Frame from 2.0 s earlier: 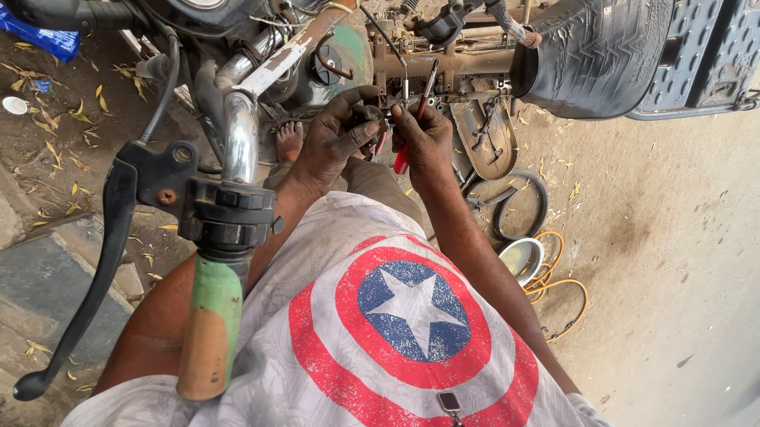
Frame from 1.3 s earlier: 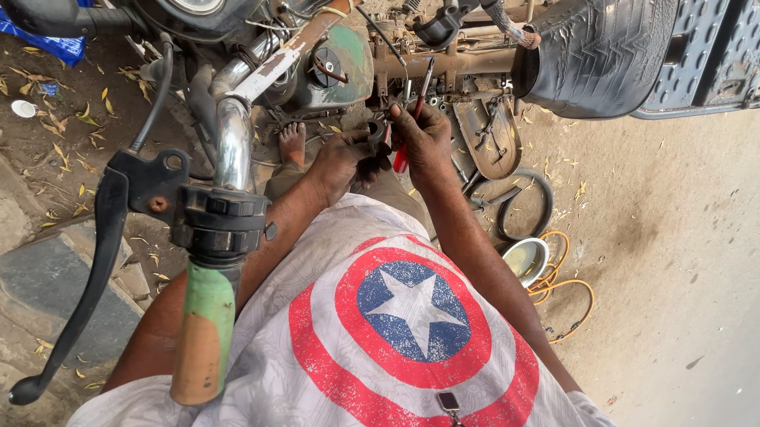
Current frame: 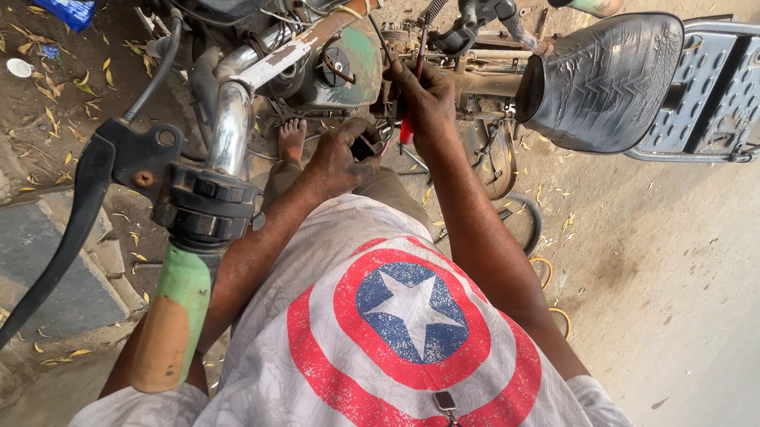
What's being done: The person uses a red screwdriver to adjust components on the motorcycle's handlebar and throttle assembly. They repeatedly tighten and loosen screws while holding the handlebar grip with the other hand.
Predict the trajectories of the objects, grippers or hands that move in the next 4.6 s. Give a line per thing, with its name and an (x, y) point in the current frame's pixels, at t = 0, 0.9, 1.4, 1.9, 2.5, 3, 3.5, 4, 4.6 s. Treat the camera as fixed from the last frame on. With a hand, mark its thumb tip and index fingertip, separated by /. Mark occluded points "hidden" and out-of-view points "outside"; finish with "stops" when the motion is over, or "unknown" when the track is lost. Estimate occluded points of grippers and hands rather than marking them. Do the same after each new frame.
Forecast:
red-handled screwdriver: (414, 85) (407, 88) (421, 89) (402, 75) (423, 111) (417, 112) (417, 120) (415, 126) (412, 123)
small black throttle housing: (366, 144) (378, 144) (391, 132) (390, 135) (399, 121) (395, 117) (394, 122) stops
black throttle cable with metal elbow: (385, 50) (378, 59) (394, 53) (386, 40) (413, 51) (404, 42) (407, 43) (404, 47) (402, 52)
left hand: (376, 161)/(374, 141) (402, 155)/(391, 142) (381, 124)/(385, 118) (387, 113)/(407, 131) (387, 107)/(400, 104) (389, 110)/(392, 107) (388, 124)/(388, 117) (373, 122)/(381, 117) (374, 123)/(378, 120)
right hand: (397, 67)/(389, 78) (390, 81)/(388, 93) (403, 79)/(406, 92) (380, 98)/(400, 91) (401, 135)/(416, 107) (389, 132)/(399, 100) (398, 136)/(400, 113) (395, 139)/(398, 117) (392, 142)/(397, 116)

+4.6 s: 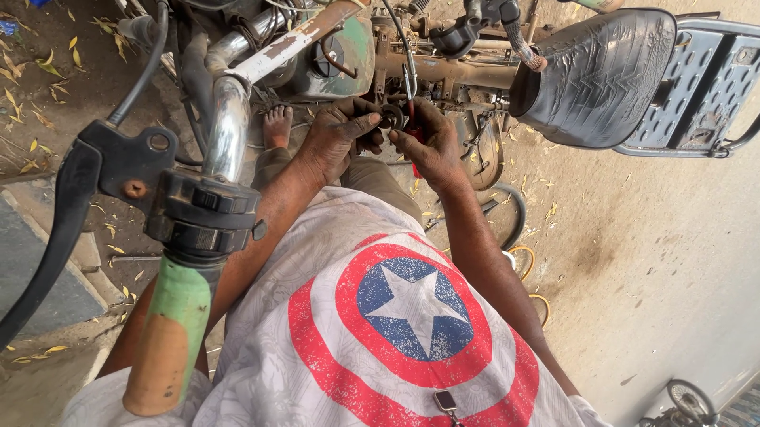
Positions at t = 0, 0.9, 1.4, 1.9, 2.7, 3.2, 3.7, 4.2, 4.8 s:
red-handled screwdriver: (412, 116) (404, 115) (403, 120) (411, 143) (362, 196) (346, 131) (378, 108) (372, 115) (375, 109)
small black throttle housing: (389, 117) (384, 120) (383, 123) (387, 132) (342, 190) (316, 178) (303, 150) (350, 171) (334, 161)
black throttle cable with metal elbow: (405, 43) (400, 44) (400, 48) (399, 57) (350, 102) (330, 103) (361, 82) stops
left hand: (375, 115)/(377, 112) (375, 111)/(374, 108) (362, 107)/(375, 105) (388, 145)/(387, 125) (359, 171)/(350, 182) (331, 194)/(321, 183) (331, 176)/(327, 145) (356, 177)/(348, 125) (347, 170)/(345, 141)
right hand: (392, 135)/(397, 109) (391, 141)/(392, 109) (392, 143)/(390, 115) (401, 154)/(396, 133) (346, 216)/(344, 199) (324, 122)/(320, 126) (360, 99)/(354, 100) stops

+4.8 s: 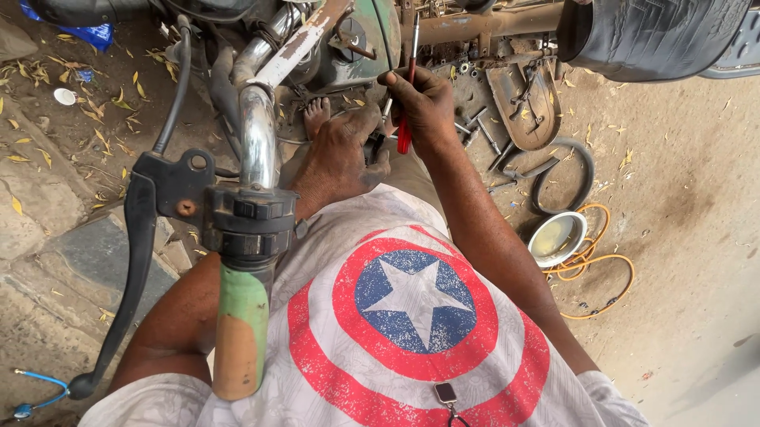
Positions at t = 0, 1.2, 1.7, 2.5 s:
red-handled screwdriver: (410, 83) (489, 117) (506, 125) (483, 115)
small black throttle housing: (375, 145) (445, 105) (434, 150) (420, 142)
black throttle cable with metal elbow: (388, 53) (470, 46) hidden hidden
left hand: (389, 151)/(383, 122) (422, 97)/(442, 96) (427, 138)/(438, 131) (416, 135)/(428, 130)
right hand: (389, 76)/(384, 80) (482, 101)/(468, 111) (493, 113)/(486, 120) (462, 110)/(457, 110)

